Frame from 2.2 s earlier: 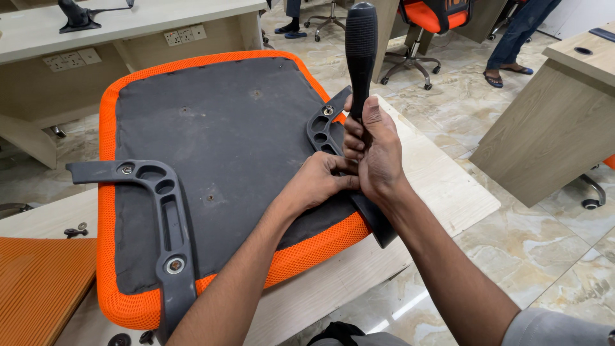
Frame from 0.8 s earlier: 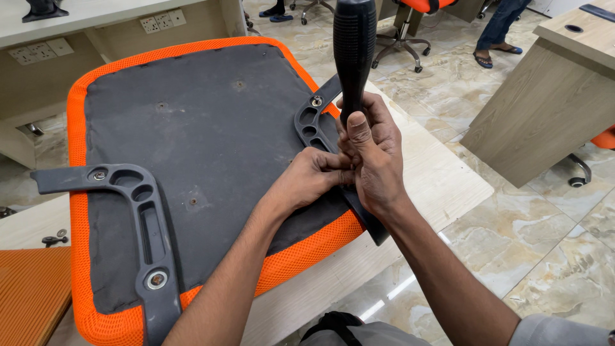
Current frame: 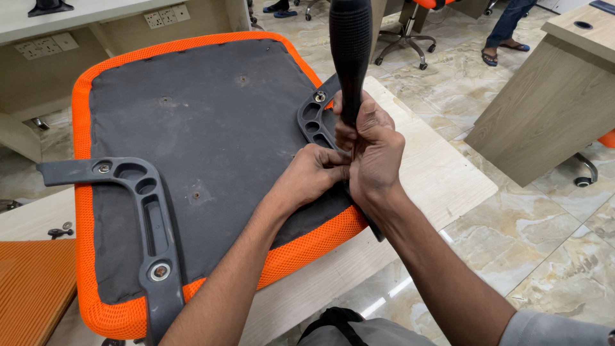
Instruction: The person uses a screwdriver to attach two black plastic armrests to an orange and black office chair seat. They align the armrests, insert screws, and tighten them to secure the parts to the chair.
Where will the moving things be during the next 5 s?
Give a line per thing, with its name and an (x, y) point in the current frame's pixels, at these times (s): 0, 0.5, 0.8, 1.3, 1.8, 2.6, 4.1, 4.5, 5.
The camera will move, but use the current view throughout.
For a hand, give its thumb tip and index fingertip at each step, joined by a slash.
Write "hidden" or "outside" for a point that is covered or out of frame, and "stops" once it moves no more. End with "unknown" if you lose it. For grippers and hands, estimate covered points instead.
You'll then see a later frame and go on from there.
black-handled screwdriver: (351, 75) (344, 69) (358, 72) (356, 78) (343, 80) (336, 78) (343, 74) (344, 75) (325, 88)
right hand: (378, 91)/(339, 115) (350, 97)/(333, 103) (380, 92)/(346, 115) (362, 101)/(345, 100) (373, 94)/(338, 122) (348, 100)/(327, 111) (367, 84)/(339, 118) (345, 104)/(332, 111) (350, 89)/(327, 126)

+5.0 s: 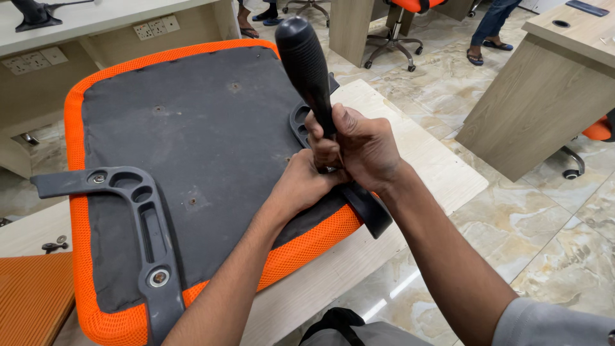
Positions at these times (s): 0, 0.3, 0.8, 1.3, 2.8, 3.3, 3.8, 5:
black-handled screwdriver: (315, 93) (327, 75) (341, 74) (340, 77) (323, 79) (330, 74) (311, 81) (327, 80)
left hand: (349, 177)/(345, 174) (341, 176)/(346, 170) (352, 172)/(352, 174) (339, 177)/(348, 173) (342, 178)/(347, 174) (347, 182)/(348, 178) (350, 200)/(341, 189) (347, 174)/(344, 171)
right hand: (339, 93)/(318, 130) (332, 101)/(319, 114) (351, 94)/(329, 111) (354, 99)/(329, 110) (341, 99)/(320, 120) (352, 84)/(325, 116) (330, 101)/(311, 113) (350, 73)/(315, 104)

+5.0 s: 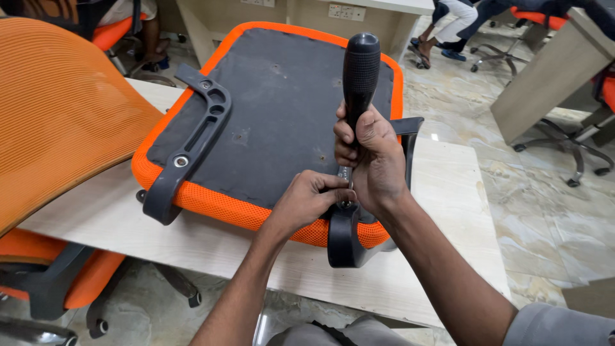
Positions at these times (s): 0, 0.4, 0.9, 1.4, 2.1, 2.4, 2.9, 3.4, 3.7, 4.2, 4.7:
black-handled screwdriver: (357, 104) (380, 115) (353, 110) (365, 112) (362, 112) (350, 121) (366, 115) (354, 124) (382, 109) (374, 122) (377, 111)
right hand: (371, 107)/(343, 117) (400, 117)/(369, 141) (367, 119)/(332, 112) (380, 114)/(346, 104) (379, 115)/(343, 105) (364, 123)/(333, 115) (378, 123)/(346, 111) (369, 128)/(334, 123) (400, 120)/(364, 104) (389, 133)/(356, 121) (397, 115)/(359, 108)

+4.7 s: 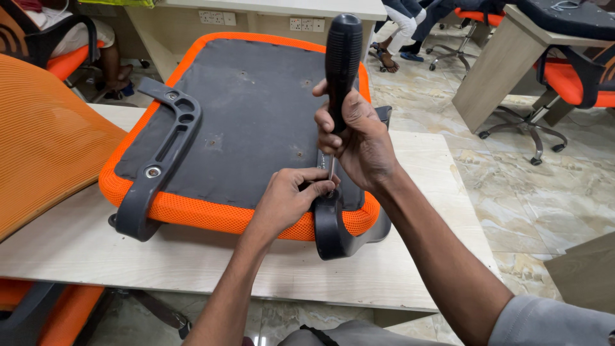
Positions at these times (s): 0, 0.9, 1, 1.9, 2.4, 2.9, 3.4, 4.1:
black-handled screwdriver: (338, 90) (323, 92) (318, 98) (333, 89) (332, 86) (338, 101) (320, 91) (298, 97)
right hand: (357, 90)/(322, 92) (344, 76)/(322, 114) (336, 78)/(324, 124) (336, 107)/(320, 122) (346, 110)/(321, 117) (347, 108)/(330, 137) (334, 99)/(313, 126) (313, 110)/(298, 122)

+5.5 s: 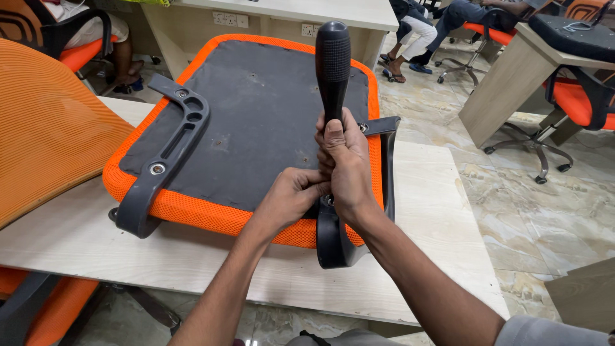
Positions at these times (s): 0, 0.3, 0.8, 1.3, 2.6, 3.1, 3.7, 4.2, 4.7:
black-handled screwdriver: (332, 94) (333, 103) (332, 97) (325, 98) (318, 99) (317, 114) (326, 108) (333, 100) (336, 99)
right hand: (336, 117)/(319, 133) (349, 109)/(329, 137) (347, 113)/(324, 136) (328, 124)/(316, 137) (321, 118)/(306, 128) (339, 119)/(313, 143) (342, 116)/(317, 136) (351, 113)/(324, 136) (347, 119)/(323, 138)

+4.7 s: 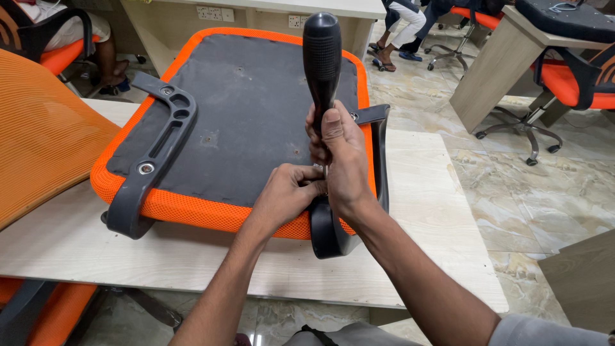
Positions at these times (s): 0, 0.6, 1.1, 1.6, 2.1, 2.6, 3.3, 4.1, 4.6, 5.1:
black-handled screwdriver: (323, 88) (319, 88) (298, 98) (326, 93) (310, 95) (319, 91) (319, 87) (318, 86) (314, 86) (292, 94)
right hand: (335, 108)/(312, 129) (321, 111)/(307, 127) (316, 108)/(295, 130) (339, 96)/(317, 127) (327, 102)/(306, 131) (321, 113)/(307, 131) (335, 104)/(312, 123) (333, 85)/(315, 123) (334, 103)/(311, 129) (302, 119)/(289, 128)

